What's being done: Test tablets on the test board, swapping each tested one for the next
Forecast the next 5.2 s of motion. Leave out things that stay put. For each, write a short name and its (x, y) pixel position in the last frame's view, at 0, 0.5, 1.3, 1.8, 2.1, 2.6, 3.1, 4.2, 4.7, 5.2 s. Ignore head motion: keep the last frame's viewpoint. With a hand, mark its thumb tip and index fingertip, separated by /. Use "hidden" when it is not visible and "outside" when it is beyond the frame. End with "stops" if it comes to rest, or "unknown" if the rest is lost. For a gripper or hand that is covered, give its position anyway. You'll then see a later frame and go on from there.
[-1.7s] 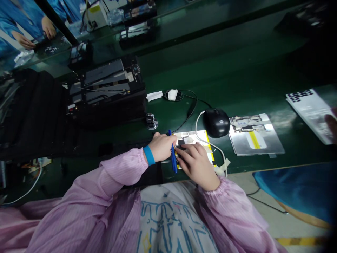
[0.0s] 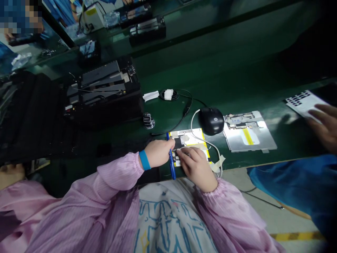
black tablet: (150, 174) (150, 174) (131, 167) (129, 167) (130, 171) (129, 172) (129, 173) (126, 178) (130, 173) (135, 172)
blue pen: (171, 157) (164, 159) (99, 162) (89, 162) (93, 159) (93, 161) (91, 161) (83, 164) (86, 166) (85, 163)
clear protective film: hidden hidden hidden hidden hidden hidden hidden hidden (143, 170) (133, 208)
left hand: (168, 150)/(171, 150) (167, 151)/(165, 152) (101, 157)/(97, 158) (92, 155)/(87, 157) (96, 152)/(91, 154) (95, 153)/(91, 156) (93, 153)/(91, 157) (86, 156)/(90, 157) (92, 157)/(90, 159) (94, 155)/(91, 157)
right hand: (182, 158)/(175, 152) (183, 159)/(175, 151) (182, 151)/(177, 143) (128, 201)/(124, 189) (131, 189)/(128, 172) (131, 198)/(122, 188) (126, 204)/(111, 191) (93, 163)/(95, 166) (147, 156)/(149, 155) (137, 202)/(127, 207)

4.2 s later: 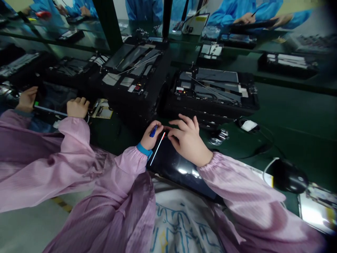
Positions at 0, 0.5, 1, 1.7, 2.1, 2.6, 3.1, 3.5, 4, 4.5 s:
black tablet: (182, 167) (191, 165) (192, 166) (191, 164) (190, 164) (190, 166) (188, 166) (189, 162) stops
clear protective film: hidden (244, 175) (239, 206) (200, 181) (249, 154) (233, 151) (188, 159) hidden hidden hidden
left hand: (164, 126)/(160, 128) (170, 130)/(163, 131) (168, 129)/(162, 130) (169, 128)/(163, 127) (169, 129)/(163, 128) (169, 129)/(164, 128) (169, 129)/(164, 129) (168, 123)/(163, 127) stops
right hand: (172, 136)/(170, 139) (272, 167)/(273, 167) (238, 202)/(235, 200) (224, 203)/(213, 184) (333, 128)/(276, 126) (285, 136)/(256, 135) (192, 162)/(190, 145) (188, 173)/(184, 169) (222, 185)/(237, 160) (218, 188)/(231, 161)

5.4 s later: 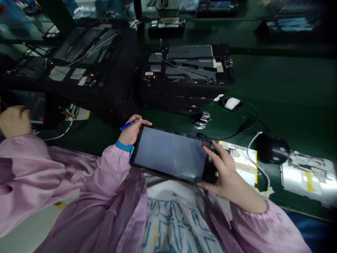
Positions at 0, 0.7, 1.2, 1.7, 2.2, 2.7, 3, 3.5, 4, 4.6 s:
black tablet: (171, 155) (172, 158) (170, 157) (168, 153) (169, 151) (170, 151) (169, 149) (169, 149) stops
black adapter cable: (246, 126) (246, 126) (246, 126) (246, 126) (251, 120) (260, 119) (263, 122) (259, 124) (261, 124) (257, 124)
left hand: (143, 117)/(140, 120) (144, 117)/(140, 121) (144, 118)/(141, 121) (143, 116)/(140, 118) (142, 115)/(140, 116) (144, 115)/(141, 115) (146, 117)/(141, 115) (146, 116)/(141, 114) (146, 115)/(141, 113) (146, 116)/(142, 116)
right hand: (197, 177)/(204, 148) (185, 181)/(185, 163) (178, 176)/(168, 170) (210, 157)/(210, 147) (200, 131)/(201, 131) (212, 129)/(214, 133) (232, 159)/(228, 156) (224, 162)/(221, 162) (223, 163)/(218, 163) (220, 163)/(217, 169)

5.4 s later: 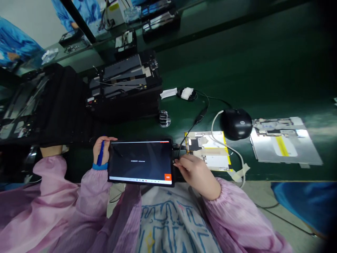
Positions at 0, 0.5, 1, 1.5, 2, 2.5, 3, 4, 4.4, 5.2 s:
black adapter cable: (200, 117) (195, 122) (195, 124) (201, 110) (200, 116) stops
white charging cable: (223, 144) (223, 144) (223, 144) (221, 142) (219, 140) (217, 137) (227, 153) (222, 153) (224, 153) (218, 156)
right hand: (176, 161)/(179, 170) (174, 167)/(172, 165) (173, 166)/(172, 167) (191, 125)/(197, 118) (187, 118)/(199, 115) (204, 132)/(210, 122) (175, 160)/(176, 159) (174, 158)/(179, 160) (174, 158)/(178, 161) (174, 163)/(171, 163)

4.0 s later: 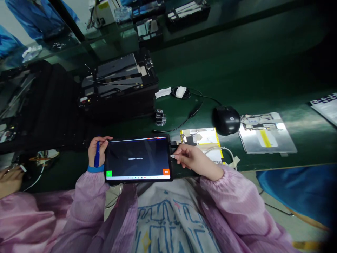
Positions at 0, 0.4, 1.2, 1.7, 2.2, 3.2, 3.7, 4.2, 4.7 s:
black tablet: (138, 160) (137, 160) (138, 162) (139, 166) (139, 168) (138, 171) (136, 172) (133, 170) (136, 169)
white charging cable: (216, 148) (217, 148) (214, 150) (212, 153) (211, 155) (207, 141) (209, 150) stops
left hand: (109, 140)/(103, 141) (109, 140)/(103, 141) (108, 141)/(103, 143) (106, 144)/(102, 146) (106, 145)/(103, 147) (105, 147)/(104, 147) (102, 148)/(102, 149) (103, 148)/(103, 149) (105, 147)/(104, 148)
right hand: (172, 156)/(177, 158) (172, 155)/(176, 158) (173, 160)/(170, 161) (171, 167)/(170, 165) (171, 168)/(172, 169) (197, 125)/(205, 112) (112, 216)/(96, 198) (130, 197)/(121, 172) (148, 187)/(135, 177)

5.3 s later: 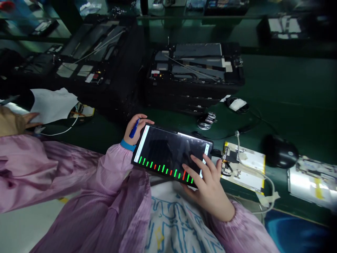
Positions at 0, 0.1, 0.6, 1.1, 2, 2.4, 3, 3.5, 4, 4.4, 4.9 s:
right hand: (185, 178)/(182, 168) (186, 178)/(184, 169) (193, 177)/(201, 163) (205, 176)/(223, 158) (210, 173)/(222, 154) (211, 172)/(221, 155) (209, 172)/(214, 159) (205, 173)/(216, 154) (205, 173)/(220, 152) (240, 155)/(251, 144) (244, 159)/(244, 146)

